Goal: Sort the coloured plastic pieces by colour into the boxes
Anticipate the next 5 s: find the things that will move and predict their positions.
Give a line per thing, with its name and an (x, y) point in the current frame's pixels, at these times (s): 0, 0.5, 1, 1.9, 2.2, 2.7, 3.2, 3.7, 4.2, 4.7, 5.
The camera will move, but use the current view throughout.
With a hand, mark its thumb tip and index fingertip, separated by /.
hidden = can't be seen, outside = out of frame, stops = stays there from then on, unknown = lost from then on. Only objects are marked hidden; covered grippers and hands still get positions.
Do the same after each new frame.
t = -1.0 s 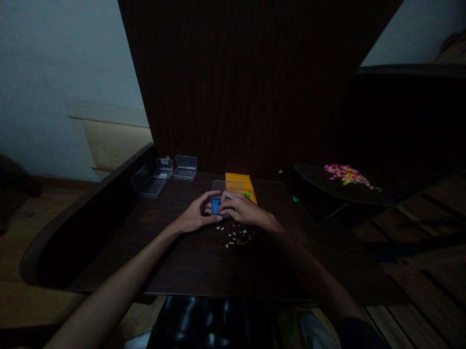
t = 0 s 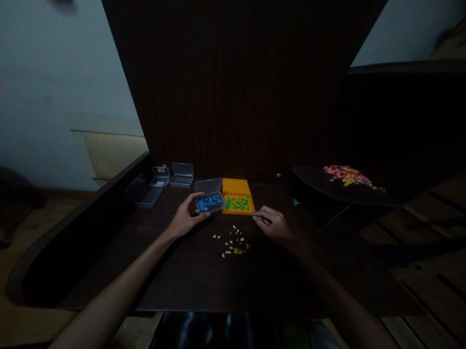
clear plastic box of blue pieces: (209, 198) (206, 192) (209, 185) (209, 181) stops
clear hinged plastic box: (182, 175) (182, 175) (182, 175) (183, 175) (183, 177) (181, 201) (180, 211) (179, 209) (193, 197) (224, 199) (227, 202)
left hand: (210, 214)/(205, 196) (204, 203)/(198, 191) (207, 197)/(203, 191) (188, 189)/(189, 178) (185, 192)/(186, 188) (186, 218)/(190, 216) (183, 227)/(175, 213) (182, 223)/(175, 216) (197, 212)/(189, 198) (224, 214)/(216, 184) (228, 220)/(216, 188)
right hand: (255, 216)/(250, 217) (257, 215)/(252, 215) (258, 215)/(252, 215) (258, 215)/(252, 216) (258, 215)/(252, 216) (257, 217)/(251, 218) (252, 222)/(246, 221) (251, 223)/(245, 222) (247, 227)/(241, 226) (243, 233)/(241, 233) (241, 234)/(240, 235)

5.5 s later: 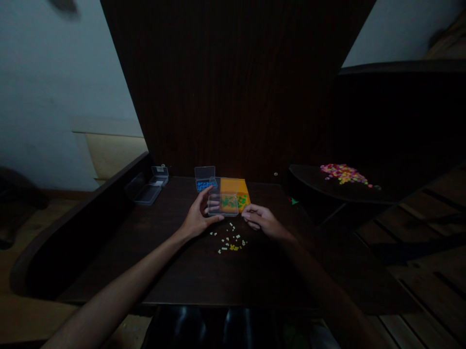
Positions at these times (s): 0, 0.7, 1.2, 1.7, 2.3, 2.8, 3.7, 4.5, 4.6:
clear hinged plastic box: (224, 199) (227, 204) (228, 207) (227, 204) (226, 203) (215, 197) (221, 201) (224, 203) (224, 203)
left hand: (224, 218)/(213, 188) (226, 222)/(217, 193) (230, 225)/(220, 195) (229, 223)/(218, 192) (224, 216)/(220, 197) (217, 210)/(208, 186) (222, 214)/(214, 190) (224, 218)/(218, 192) (224, 218)/(218, 193)
right hand: (244, 215)/(243, 217) (240, 202)/(240, 204) (234, 210)/(234, 212) (236, 209)/(234, 207) (237, 211)/(232, 208) (237, 226)/(235, 226) (238, 220)/(239, 221) (240, 214)/(237, 211) (241, 213)/(238, 210)

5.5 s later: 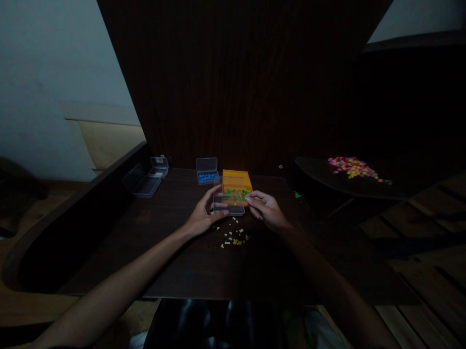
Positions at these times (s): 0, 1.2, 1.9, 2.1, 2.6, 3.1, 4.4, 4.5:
small pale plastic piece: (234, 219) (234, 219) (234, 219) (234, 219) (234, 219) (234, 219) (240, 214) (241, 212)
right hand: (247, 200)/(245, 200) (248, 201)/(246, 204) (238, 222)/(237, 222) (238, 221)/(236, 221) (239, 223)/(234, 219) (241, 222)/(240, 222) (241, 219)/(241, 218) (241, 214)/(241, 213)

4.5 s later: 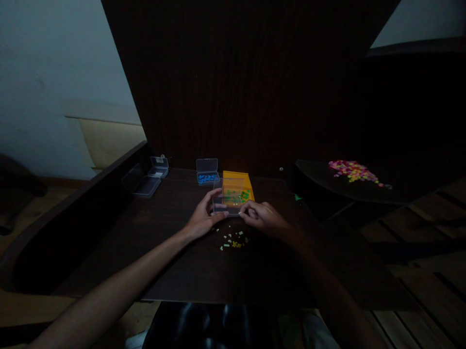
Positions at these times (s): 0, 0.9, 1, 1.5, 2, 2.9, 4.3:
small pale plastic piece: (241, 214) (233, 208) (230, 206) hidden hidden hidden hidden
right hand: (241, 216)/(241, 215) (240, 212)/(238, 207) (241, 212)/(238, 208) (234, 228)/(228, 226) (233, 228)/(231, 228) (241, 209)/(239, 210) (243, 234)/(239, 233)

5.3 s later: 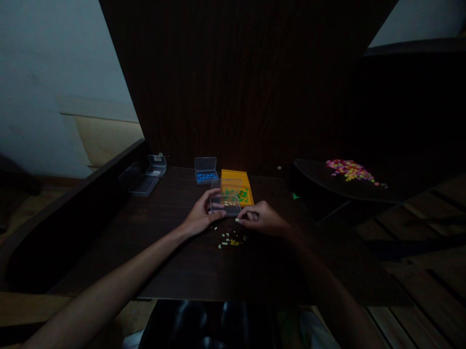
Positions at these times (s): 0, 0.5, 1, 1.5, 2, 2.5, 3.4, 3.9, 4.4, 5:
clear hinged plastic box: (225, 199) (232, 208) (227, 200) stops
left hand: (227, 214)/(221, 192) (232, 224)/(230, 199) (228, 217)/(223, 194) (226, 213)/(220, 192) stops
right hand: (239, 222)/(239, 222) (241, 218)/(239, 216) (240, 226)/(239, 226) (238, 233)/(235, 234) stops

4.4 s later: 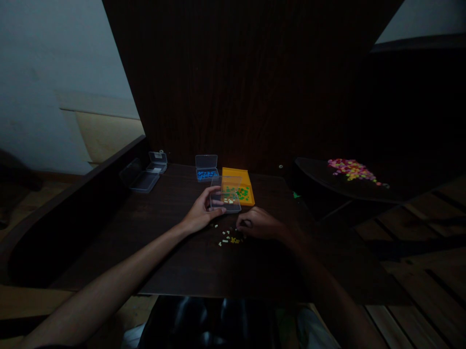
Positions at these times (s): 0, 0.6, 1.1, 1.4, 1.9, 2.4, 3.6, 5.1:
clear hinged plastic box: (225, 196) (225, 196) (226, 195) (225, 196) (225, 198) (223, 198) (216, 188) (219, 197)
small pale plastic piece: (216, 226) (216, 226) (216, 226) (216, 226) (216, 226) (216, 226) (213, 225) (218, 194)
left hand: (226, 211)/(221, 190) (227, 211)/(221, 190) (226, 211)/(221, 190) (226, 211)/(221, 190) (228, 215)/(225, 193) (229, 216)/(226, 193) (219, 202)/(212, 183) (224, 208)/(219, 188)
right hand: (240, 230)/(238, 230) (239, 231)/(236, 231) (238, 230)/(235, 231) (238, 228)/(238, 229) (228, 206)/(227, 204) (224, 206)/(223, 205) (217, 226)/(215, 225) (220, 195)/(220, 195)

